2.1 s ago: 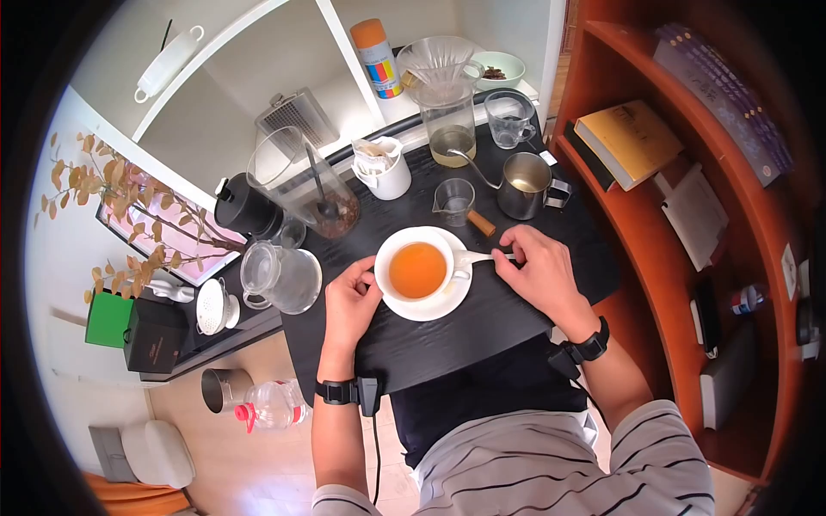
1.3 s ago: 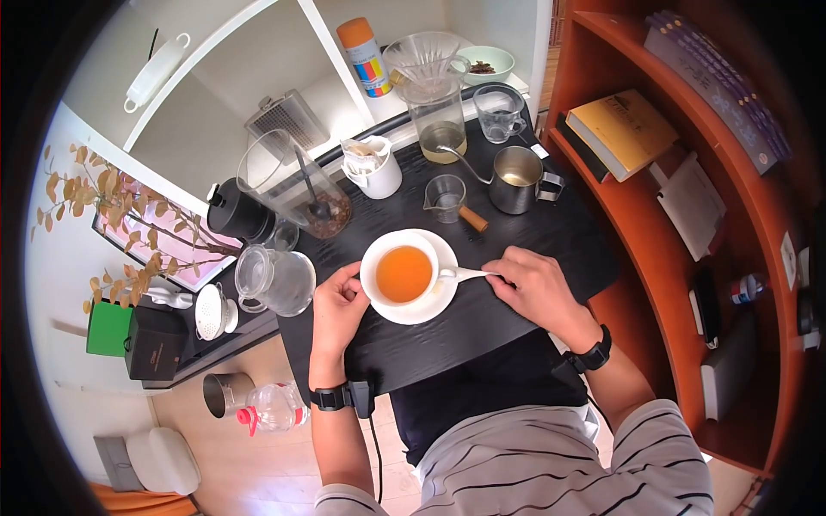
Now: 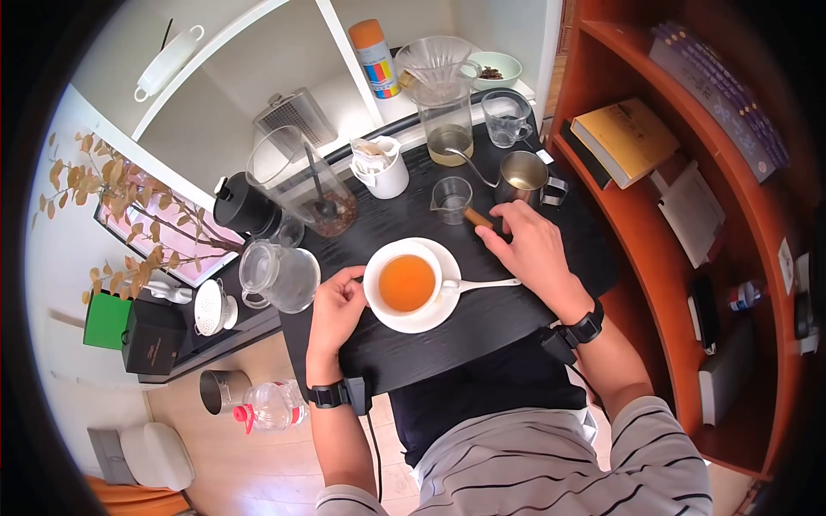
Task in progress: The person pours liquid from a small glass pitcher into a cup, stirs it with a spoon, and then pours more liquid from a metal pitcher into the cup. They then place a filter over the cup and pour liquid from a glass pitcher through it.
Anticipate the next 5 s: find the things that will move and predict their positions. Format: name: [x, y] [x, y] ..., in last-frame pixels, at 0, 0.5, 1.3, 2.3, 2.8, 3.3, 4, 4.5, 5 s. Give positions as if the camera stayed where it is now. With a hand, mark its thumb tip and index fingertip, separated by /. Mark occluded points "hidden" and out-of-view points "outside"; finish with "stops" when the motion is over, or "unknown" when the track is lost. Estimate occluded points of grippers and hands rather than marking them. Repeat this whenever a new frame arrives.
right hand: [486, 229]/[499, 214] [489, 237]/[496, 227] [483, 242]/[502, 240] [485, 244]/[503, 246] [486, 242]/[497, 238] [490, 241]/[496, 235] [488, 245]/[495, 236] [486, 243]/[496, 235] [493, 233]/[506, 225]

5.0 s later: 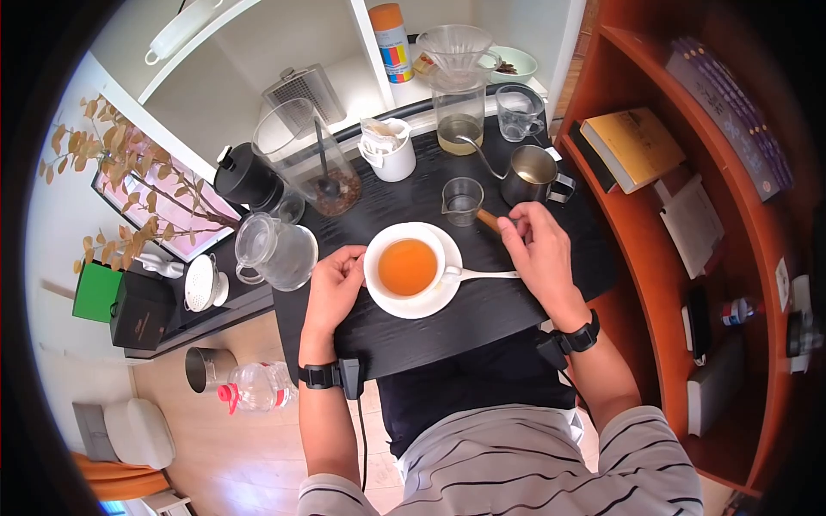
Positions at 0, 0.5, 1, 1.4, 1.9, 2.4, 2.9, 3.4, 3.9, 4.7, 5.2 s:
white teacup: [407, 264] [408, 264] [408, 265] [404, 265] [430, 237] [535, 166] [579, 139] [577, 143] [571, 144] [568, 142] [564, 142]
right hand: [500, 224]/[512, 217] [449, 281]/[458, 274] [446, 273]/[446, 283] [439, 276]/[446, 296] [469, 255]/[468, 276] [585, 186]/[579, 218] [622, 148]/[623, 174] [616, 144]/[620, 171] [609, 145]/[615, 173] [606, 144]/[613, 172] [601, 142]/[610, 168]

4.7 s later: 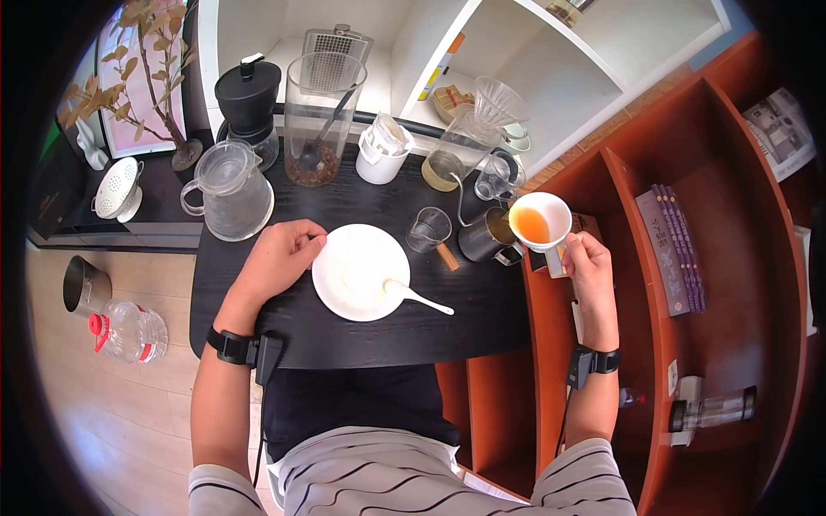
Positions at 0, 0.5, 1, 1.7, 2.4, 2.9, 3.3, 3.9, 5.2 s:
white teacup: [539, 221] [537, 219] [533, 218] [527, 214] [523, 214] [524, 213] [523, 213] [521, 214] [367, 253]
right hand: [570, 234]/[566, 256] [569, 231]/[565, 252] [564, 227]/[562, 245] [553, 226]/[556, 239] [551, 229]/[555, 233] [550, 229]/[555, 232] [548, 229]/[555, 234] [545, 230]/[552, 235] [414, 262]/[405, 284]

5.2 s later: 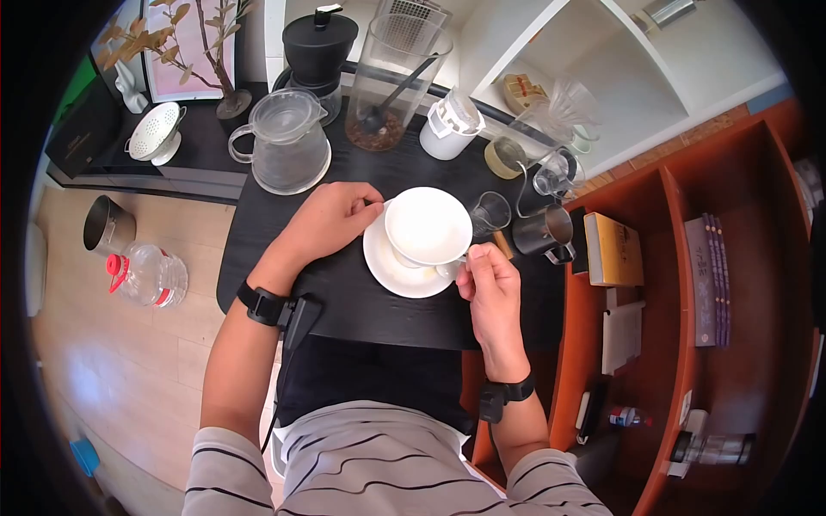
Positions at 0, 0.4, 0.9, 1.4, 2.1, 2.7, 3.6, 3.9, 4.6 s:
right hand: [475, 246]/[461, 267] [471, 257]/[458, 279] [469, 258]/[461, 267] [588, 258]/[582, 268] [571, 254]/[569, 252] [568, 253]/[565, 253] [570, 254]/[564, 255] [571, 254]/[558, 259] [571, 255]/[562, 277]

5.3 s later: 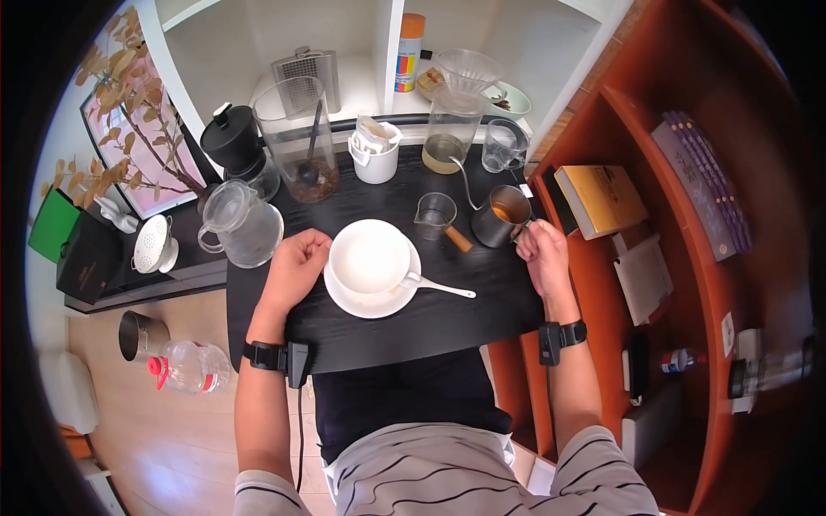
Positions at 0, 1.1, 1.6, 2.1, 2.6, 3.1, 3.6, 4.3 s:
metal gooseneck pitcher: [502, 215] [499, 216] [499, 217] [508, 225] [529, 245] [542, 247] stops
right hand: [531, 220]/[535, 243] [528, 218]/[527, 241] [528, 218]/[527, 240] [539, 227]/[539, 251] [566, 242]/[575, 270] [582, 240]/[595, 271] [578, 236]/[592, 266] [576, 235]/[593, 267]

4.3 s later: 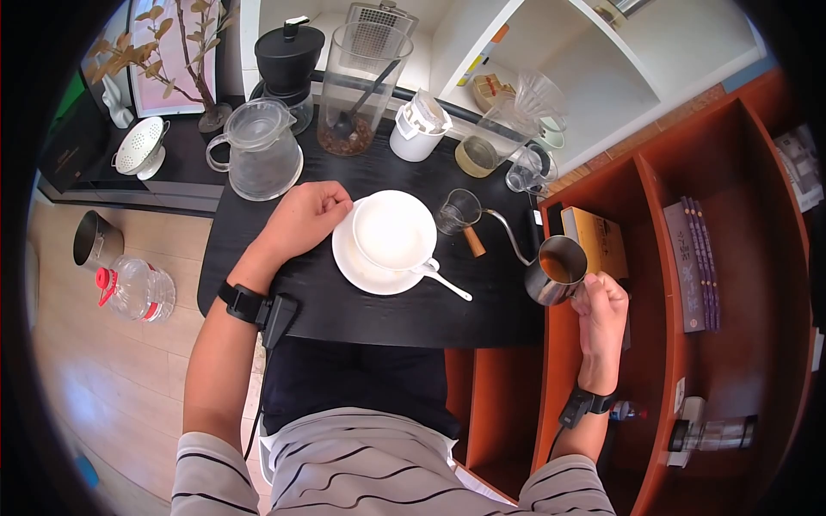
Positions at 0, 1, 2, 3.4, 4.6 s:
metal gooseneck pitcher: [556, 270] [540, 253] [548, 251] [548, 249] [556, 253]
right hand: [589, 272]/[594, 304] [573, 255]/[579, 287] [577, 254]/[585, 285] [576, 253]/[582, 284] [586, 257]/[590, 288]

